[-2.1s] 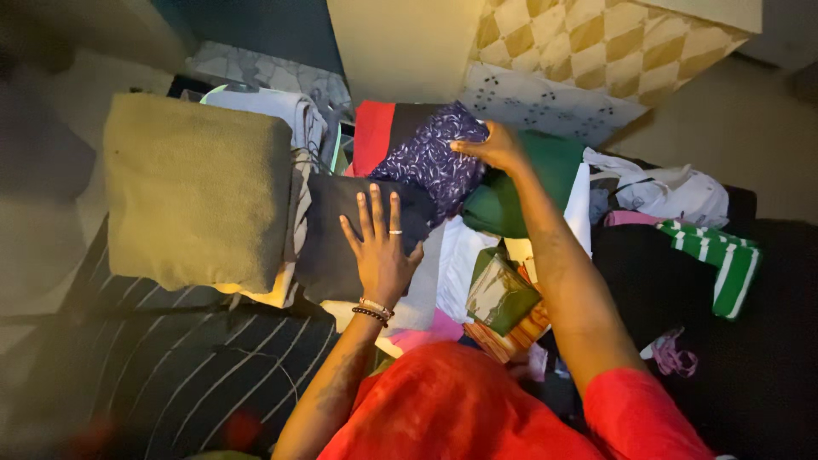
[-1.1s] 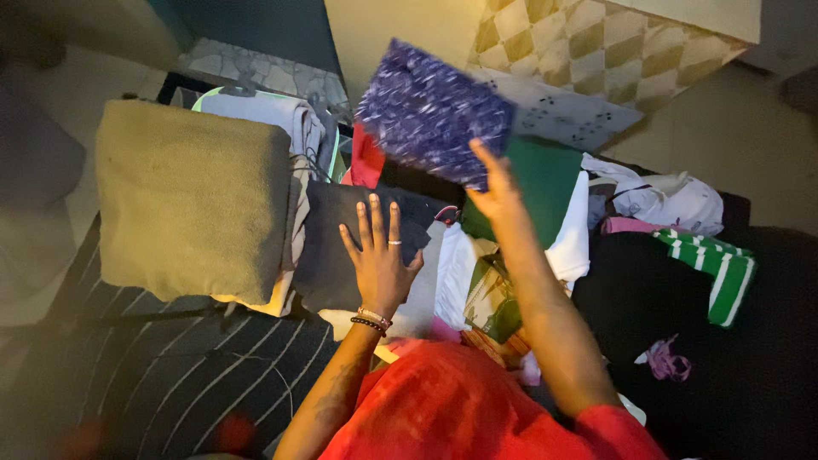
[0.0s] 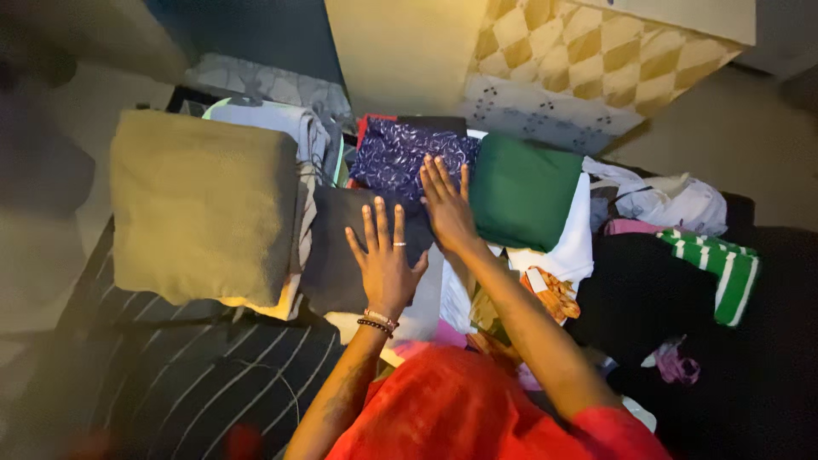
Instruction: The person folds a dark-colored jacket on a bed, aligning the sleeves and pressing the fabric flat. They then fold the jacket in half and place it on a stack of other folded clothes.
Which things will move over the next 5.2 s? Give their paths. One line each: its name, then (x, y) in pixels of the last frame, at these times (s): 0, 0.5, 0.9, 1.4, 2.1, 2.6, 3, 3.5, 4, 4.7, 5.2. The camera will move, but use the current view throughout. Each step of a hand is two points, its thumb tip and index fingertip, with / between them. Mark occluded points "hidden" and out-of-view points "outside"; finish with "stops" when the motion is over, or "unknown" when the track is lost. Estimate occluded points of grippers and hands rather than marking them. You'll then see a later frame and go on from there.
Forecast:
small olive and cream folded cloth: (487, 310) (487, 310) (487, 310) (534, 298) (525, 289) (501, 288) (488, 284) (508, 185) (502, 180) stops
orange striped garment: (547, 298) (547, 298) (547, 298) (547, 298) (547, 298) (547, 298) (547, 298) (547, 298) (547, 298) (547, 298) (532, 313)
left hand: (426, 249)/(397, 201) (434, 249)/(387, 198) (427, 249)/(389, 199) (420, 246)/(390, 203) (473, 274)/(469, 251) (467, 265)/(472, 258) (458, 254)/(453, 253) (417, 232)/(384, 193) (417, 226)/(385, 190) stops
right hand: (423, 194)/(422, 162) (471, 266)/(475, 240) (504, 299)/(536, 276) (506, 303)/(511, 296) (496, 276)/(496, 263) (488, 280)/(495, 262) (486, 277)/(482, 269) (517, 182)/(518, 181) (498, 179)/(534, 151) (540, 229)/(545, 213) (535, 315)/(557, 306)

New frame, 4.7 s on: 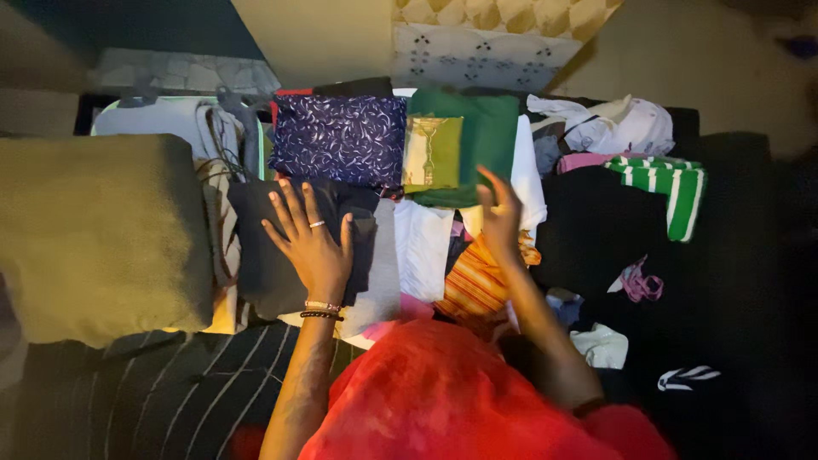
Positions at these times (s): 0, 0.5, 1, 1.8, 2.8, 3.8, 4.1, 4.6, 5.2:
orange striped garment: (479, 277) (486, 277) (480, 274) (466, 240) (438, 151) (456, 145) stops
left hand: (348, 213)/(303, 183) (350, 213)/(305, 180) (349, 212)/(304, 181) (346, 215)/(302, 183) (348, 212)/(305, 179) (350, 211)/(307, 175) (357, 209)/(313, 174) (368, 236)/(321, 195) (481, 293)/(475, 259)
right hand: (482, 192)/(485, 173) (498, 275)/(520, 262) (483, 264)/(501, 250) (473, 224)/(497, 191) (444, 145)/(469, 101) (433, 260)/(446, 221) (452, 281)/(463, 247) (461, 290)/(475, 254) (613, 361)/(647, 359)

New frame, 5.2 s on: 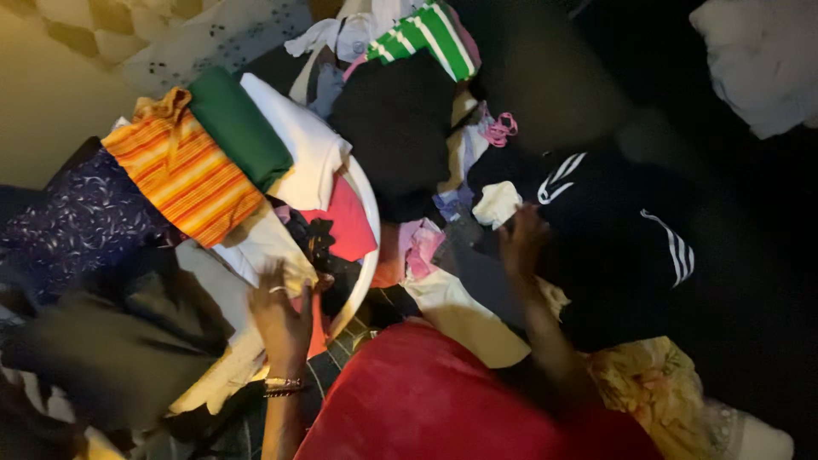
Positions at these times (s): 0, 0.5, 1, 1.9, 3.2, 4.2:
black jacket with white stripes: (607, 243) (605, 235) (645, 262) (448, 318) outside (68, 101)
left hand: (310, 279)/(281, 258) (383, 306)/(378, 279) (489, 272)/(432, 217) (318, 344)/(284, 324) outside outside
right hand: (498, 225)/(517, 203) (526, 209)/(537, 183) (466, 222)/(455, 201) (510, 201)/(503, 189) outside outside

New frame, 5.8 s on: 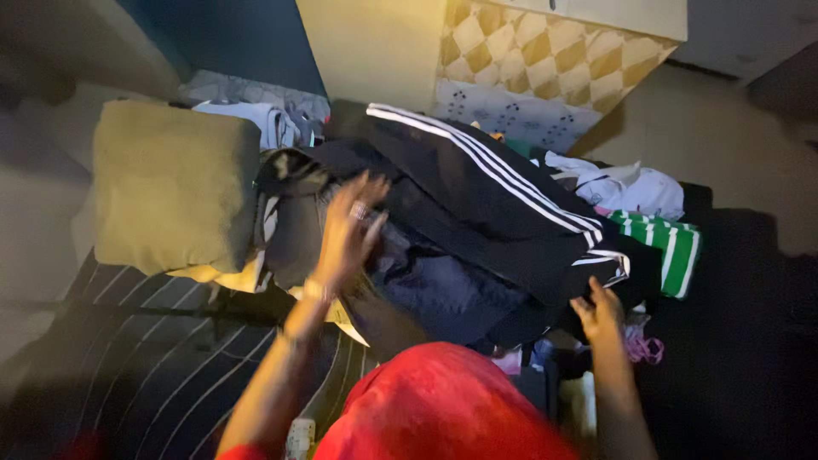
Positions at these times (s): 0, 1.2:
black jacket with white stripes: (460, 230) (452, 208)
left hand: (384, 216)/(382, 184) (272, 85)/(255, 60)
right hand: (591, 271)/(593, 276) (666, 225)/(667, 211)

